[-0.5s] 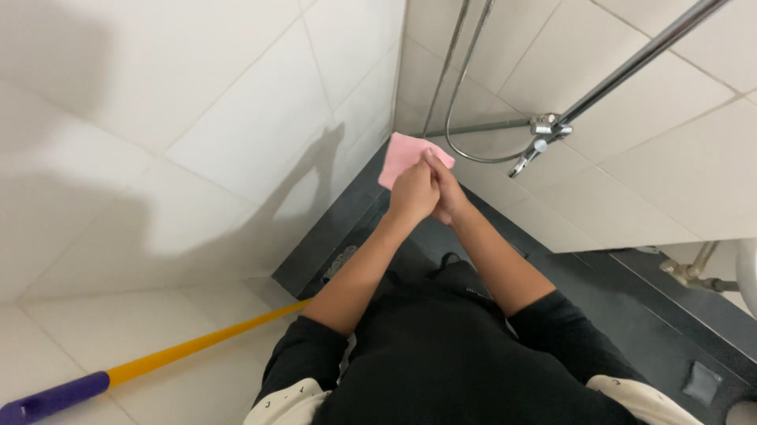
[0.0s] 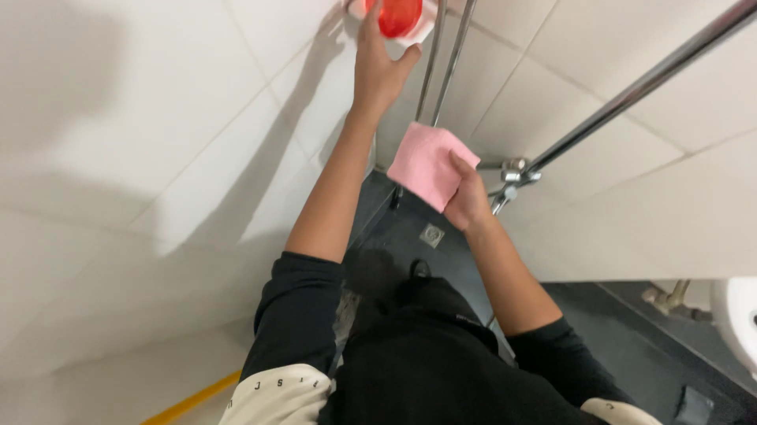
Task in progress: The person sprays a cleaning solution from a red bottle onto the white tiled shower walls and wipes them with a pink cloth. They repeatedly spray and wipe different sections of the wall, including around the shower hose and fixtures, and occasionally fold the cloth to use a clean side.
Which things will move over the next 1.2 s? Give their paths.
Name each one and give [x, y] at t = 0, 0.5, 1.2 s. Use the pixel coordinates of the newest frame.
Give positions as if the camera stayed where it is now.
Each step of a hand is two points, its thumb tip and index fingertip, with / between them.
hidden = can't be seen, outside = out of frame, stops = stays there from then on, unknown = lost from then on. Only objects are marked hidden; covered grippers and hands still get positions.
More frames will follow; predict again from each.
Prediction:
pink cloth: [431, 165] [423, 138] [363, 154]
red spray bottle: [396, 13] outside [349, 111]
left hand: [418, 45]/[384, 0] [416, 13]/outside [365, 114]/[303, 51]
right hand: [455, 151]/[438, 147] [440, 125]/[426, 123] [381, 94]/[339, 97]

